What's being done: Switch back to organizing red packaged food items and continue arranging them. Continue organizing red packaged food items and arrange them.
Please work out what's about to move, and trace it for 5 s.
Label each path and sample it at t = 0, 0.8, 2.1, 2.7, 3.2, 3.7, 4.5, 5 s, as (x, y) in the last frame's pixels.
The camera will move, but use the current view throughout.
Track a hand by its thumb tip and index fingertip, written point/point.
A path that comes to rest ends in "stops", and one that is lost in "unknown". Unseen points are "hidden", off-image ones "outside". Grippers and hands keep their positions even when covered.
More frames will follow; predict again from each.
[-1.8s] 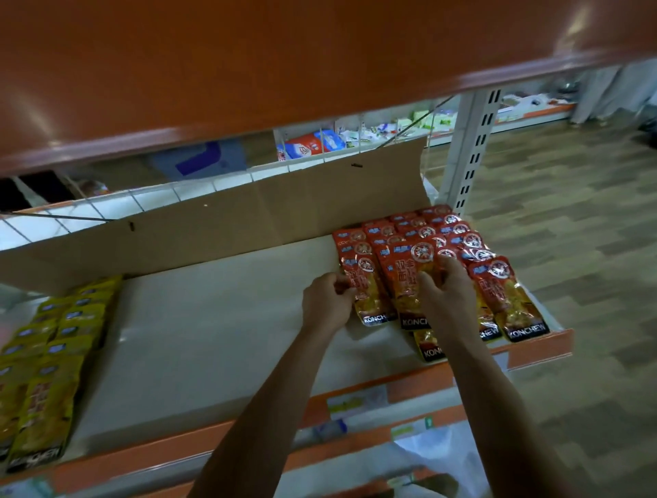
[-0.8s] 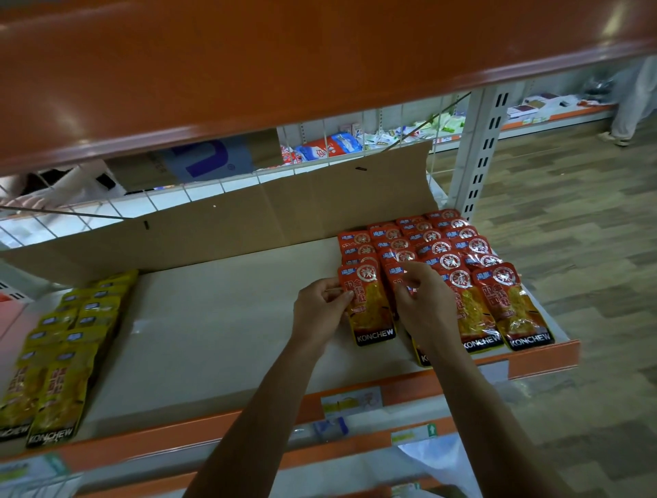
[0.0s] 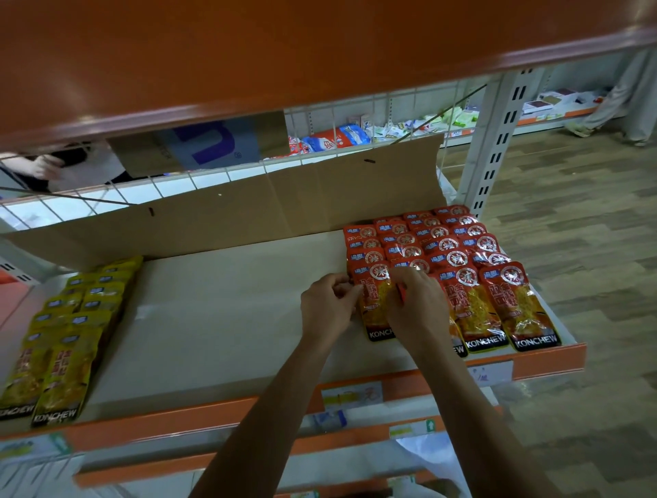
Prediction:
red snack packet: (375, 301) (266, 328) (266, 328) (266, 328) (266, 328) (266, 328) (266, 328) hidden
red snack packet: hidden hidden outside outside outside outside (261, 335) (357, 328)
red snack packet: hidden hidden outside outside outside outside (288, 381) (403, 325)
left hand: (361, 282)/(347, 274) (124, 335)/(126, 320) outside outside outside outside (263, 324)/(263, 327) (350, 315)/(345, 317)
right hand: (392, 288)/(390, 269) (143, 339)/(145, 315) outside outside outside (16, 347)/(7, 334) (298, 375)/(304, 358) (408, 315)/(421, 303)

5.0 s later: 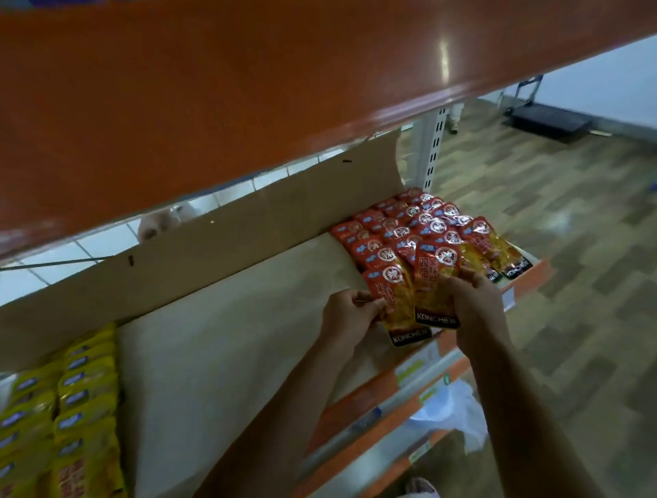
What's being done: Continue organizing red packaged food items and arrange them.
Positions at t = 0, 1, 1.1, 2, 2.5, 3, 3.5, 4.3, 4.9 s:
red snack packet: (397, 304) (415, 291) stops
red snack packet: (437, 285) (425, 252) (425, 252) (333, 265) (330, 251) stops
left hand: (383, 298)/(379, 301) (400, 289)/(388, 292) (400, 289)/(387, 293) (337, 270)/(316, 257) (332, 256)/(320, 253) (322, 270)/(303, 258) (198, 366)/(169, 345) outside outside
right hand: (439, 276)/(441, 265) (425, 241)/(419, 236) (424, 241)/(418, 236) (381, 250)/(375, 237) (377, 248)/(368, 237) (347, 273)/(335, 268) (217, 372)/(207, 342) outside outside

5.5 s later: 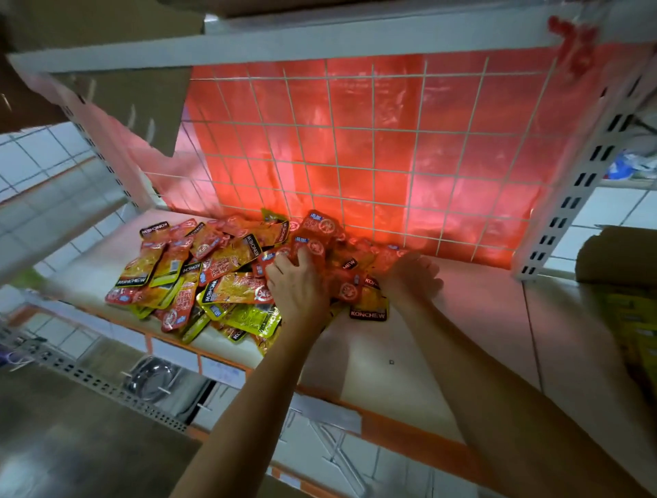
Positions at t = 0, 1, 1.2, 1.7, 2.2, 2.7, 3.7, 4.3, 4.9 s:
red snack packet: (307, 259) (470, 299) (566, 310) outside outside outside outside outside hidden
red snack packet: (386, 263) (510, 309) (598, 339) outside outside outside outside outside outside
left hand: (327, 274)/(302, 256) (453, 294)/(446, 273) (603, 328)/(553, 302) outside outside outside outside outside outside
right hand: (381, 266)/(416, 256) (490, 321)/(494, 304) (571, 357)/(577, 332) outside outside outside outside outside outside

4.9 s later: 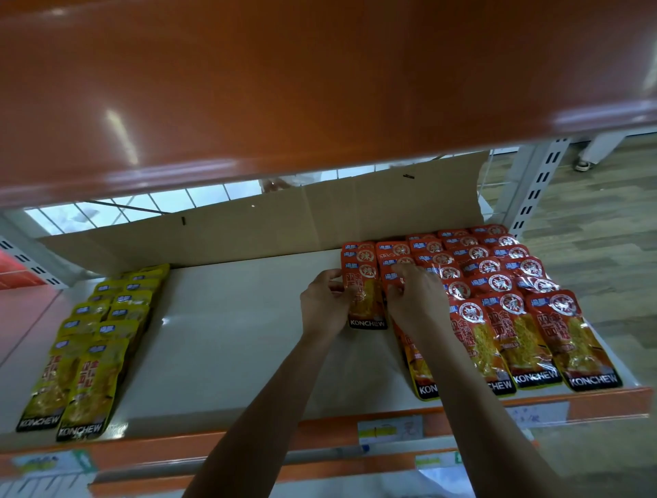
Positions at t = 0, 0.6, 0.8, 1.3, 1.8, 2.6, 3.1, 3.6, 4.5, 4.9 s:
left hand: (355, 281)/(342, 269) (355, 281)/(338, 273) (355, 281)/(341, 275) (355, 281)/(342, 275) (287, 301)/(280, 287) outside outside outside outside outside
right hand: (396, 282)/(395, 263) (391, 285)/(393, 264) (391, 286)/(392, 266) (390, 289)/(390, 269) (309, 306)/(309, 284) outside outside outside outside outside

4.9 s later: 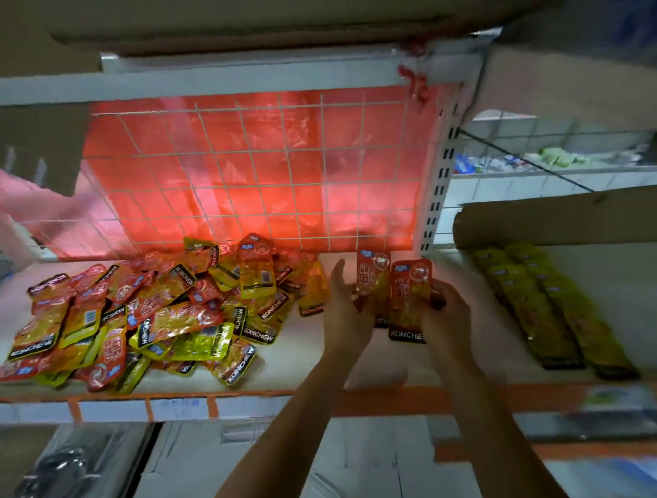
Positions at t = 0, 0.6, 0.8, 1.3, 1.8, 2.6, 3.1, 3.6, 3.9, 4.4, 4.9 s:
red snack packet: (374, 286) outside outside outside outside outside outside hidden hidden hidden hidden
red snack packet: (410, 300) outside outside outside outside outside outside outside outside outside outside
left hand: (372, 294)/(345, 260) outside outside outside outside outside outside outside outside stops
right hand: (405, 291)/(417, 280) outside outside outside outside outside outside outside outside outside outside

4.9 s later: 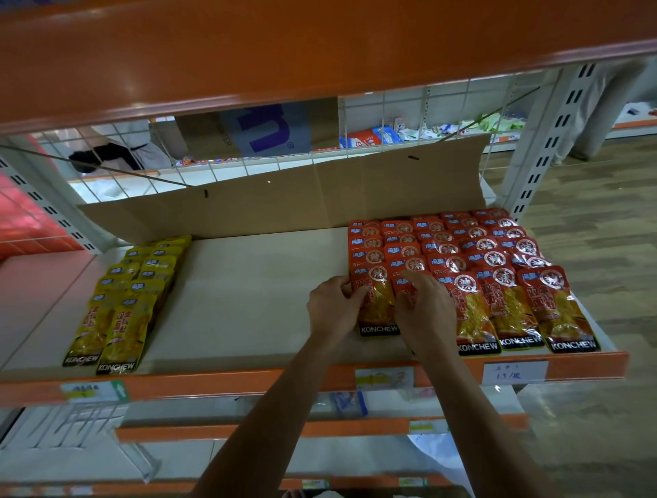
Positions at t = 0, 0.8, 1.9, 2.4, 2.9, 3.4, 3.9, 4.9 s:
red snack packet: (375, 300) (323, 320) hidden hidden hidden hidden hidden hidden
red snack packet: hidden hidden hidden outside outside outside (25, 308) (120, 319)
yellow snack packet: hidden outside outside outside outside outside (86, 303) (76, 336)
left hand: (366, 281)/(353, 278) (147, 344)/(141, 326) outside outside outside outside (26, 308)/(28, 307) (70, 339)/(57, 317)
right hand: (402, 294)/(406, 266) (165, 358)/(165, 337) outside outside outside outside (74, 313)/(94, 298) (124, 308)/(132, 299)

